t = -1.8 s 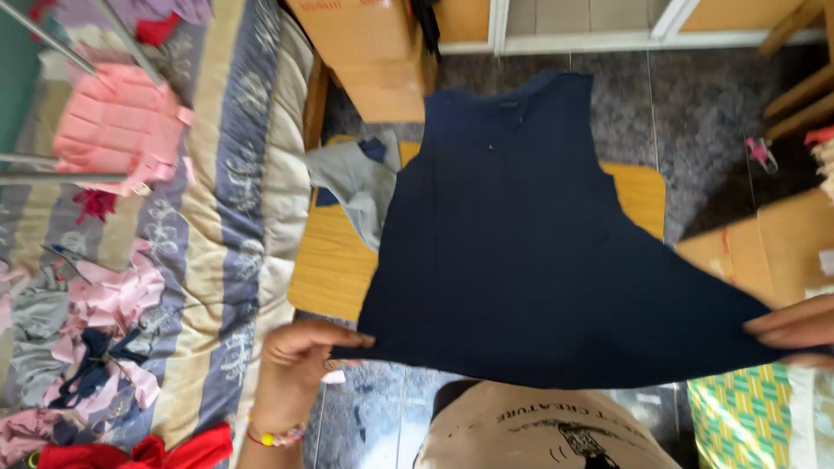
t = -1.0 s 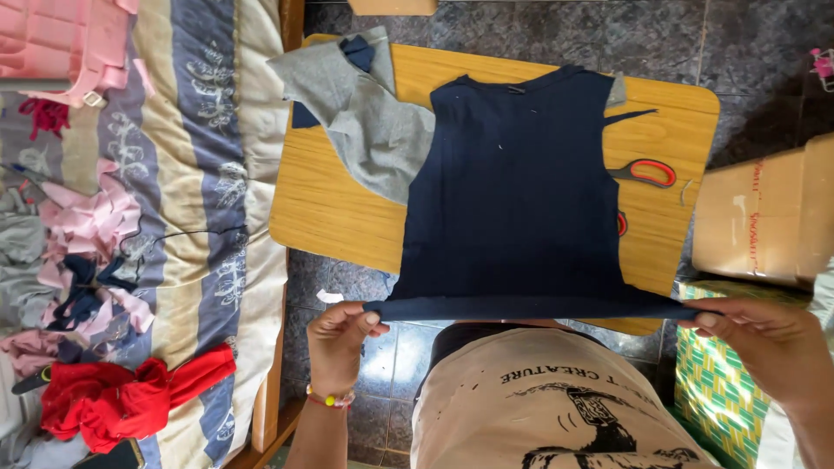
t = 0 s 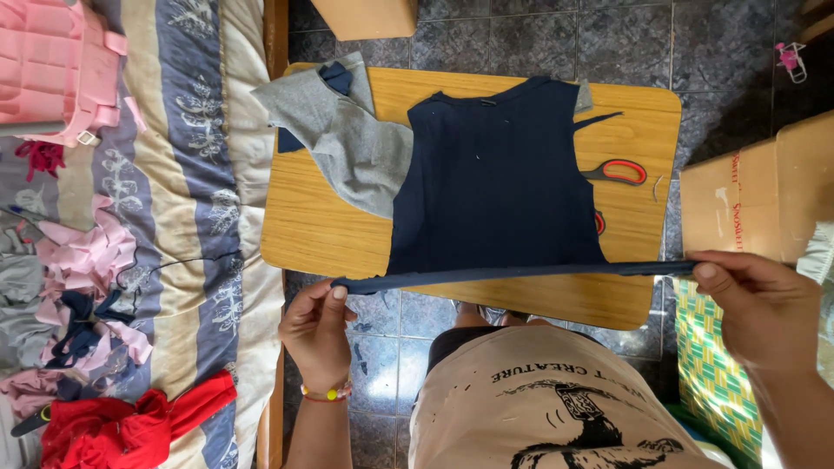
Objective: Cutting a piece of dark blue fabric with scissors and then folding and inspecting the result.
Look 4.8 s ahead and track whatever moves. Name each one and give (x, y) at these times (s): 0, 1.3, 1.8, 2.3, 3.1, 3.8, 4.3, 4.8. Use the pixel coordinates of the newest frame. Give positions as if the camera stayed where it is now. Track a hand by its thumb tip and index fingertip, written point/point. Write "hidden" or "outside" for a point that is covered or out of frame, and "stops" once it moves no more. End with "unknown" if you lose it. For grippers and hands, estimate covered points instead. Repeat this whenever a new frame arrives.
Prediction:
dark blue fabric piece: (495, 195) (512, 126) outside (518, 255) (500, 232) (503, 198) (507, 196) (508, 180)
left hand: (340, 291)/(334, 285) (277, 131)/(270, 103) outside (317, 364)/(329, 362) (436, 326)/(453, 324) (529, 298)/(530, 294) (520, 289)/(515, 275) (388, 201)/(380, 189)
right hand: (696, 270)/(705, 250) (810, 30)/(801, 12) unknown

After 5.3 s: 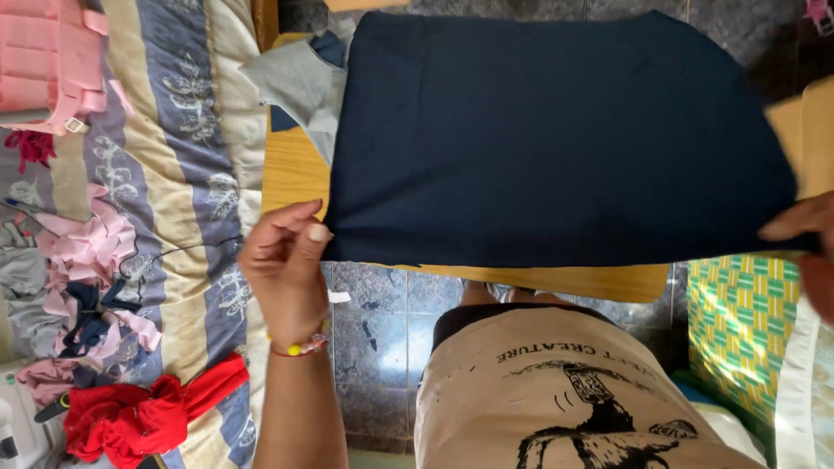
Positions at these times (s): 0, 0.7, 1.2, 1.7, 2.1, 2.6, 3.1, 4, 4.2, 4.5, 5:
dark blue fabric piece: (547, 143) (505, 185) (506, 193) (507, 193) (503, 158) (505, 176) (503, 176) (502, 167) (511, 166) (497, 163) (498, 161)
left hand: (318, 225)/(313, 210) (393, 283)/(374, 272) (394, 273)/(391, 280) (392, 282)/(390, 280) (363, 228)/(361, 218) (383, 254)/(378, 249) (462, 298)/(442, 241) (428, 275)/(408, 234) (439, 289)/(432, 243) (442, 297)/(430, 259) (402, 180)/(401, 161)
right hand: (772, 234)/(769, 235) (607, 297)/(625, 285) (613, 290)/(630, 277) (613, 292)/(628, 280) (677, 221)/(698, 210) (607, 276)/(624, 263) (568, 314)/(567, 260) (567, 313)/(564, 257) (594, 296)/(562, 265) (583, 318)/(557, 287) (581, 199)/(581, 177)

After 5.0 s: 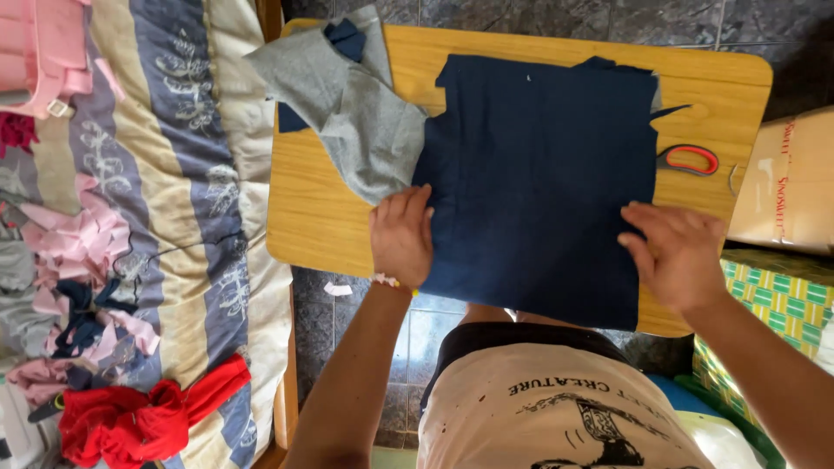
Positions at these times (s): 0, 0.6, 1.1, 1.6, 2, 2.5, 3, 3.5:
dark blue fabric piece: (537, 189) (546, 183) (541, 205) (544, 219) (552, 220) (546, 219) (559, 220) (600, 143)
left hand: (431, 206)/(430, 184) (477, 57)/(482, 49) (477, 197)/(479, 204) (475, 166)/(470, 151) (467, 170)/(468, 164) (463, 178)/(461, 169) (436, 135)/(438, 133) outside
right hand: (625, 234)/(625, 210) (614, 68)/(614, 49) (652, 146)/(637, 142) (642, 184)/(644, 167) (678, 186)/(679, 155) (649, 177)/(656, 165) (756, 141)/(750, 129) outside

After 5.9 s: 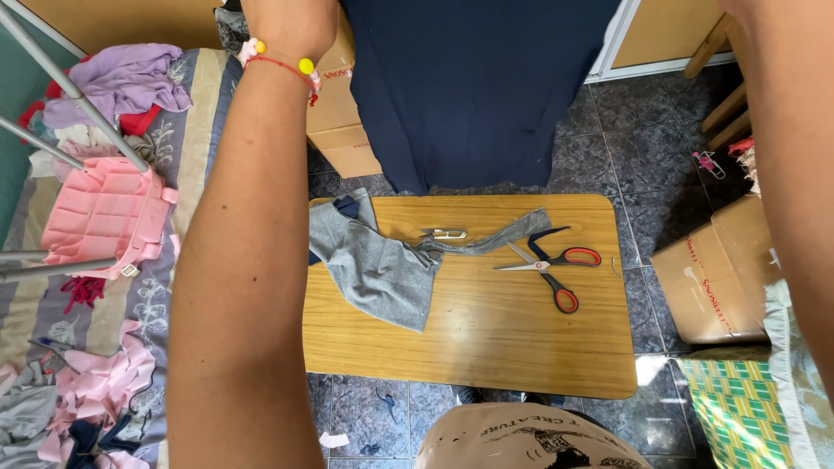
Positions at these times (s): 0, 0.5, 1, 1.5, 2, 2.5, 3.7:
dark blue fabric piece: hidden hidden (476, 321) (452, 322) (436, 323) (441, 327) (410, 338)

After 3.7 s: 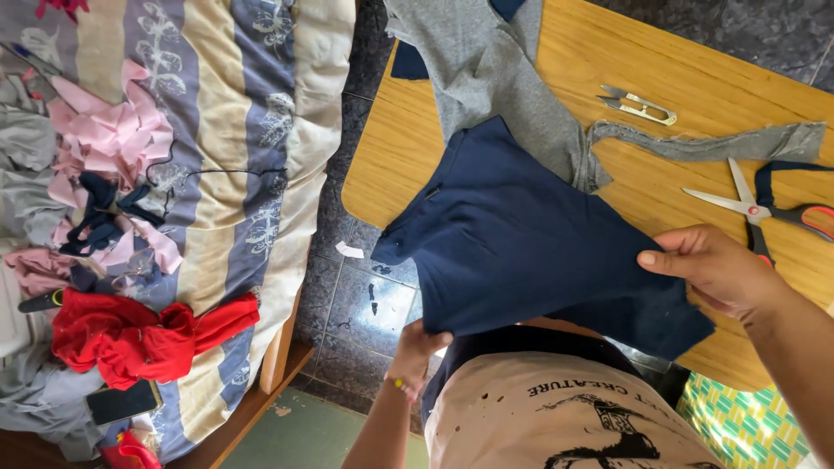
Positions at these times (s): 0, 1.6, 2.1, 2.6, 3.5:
dark blue fabric piece: (528, 248) outside outside outside (642, 229)
left hand: (455, 335)/(454, 319) (588, 132)/(652, 38) (578, 99)/(636, 39) (637, 122)/(734, 50) (544, 115)/(551, 98)

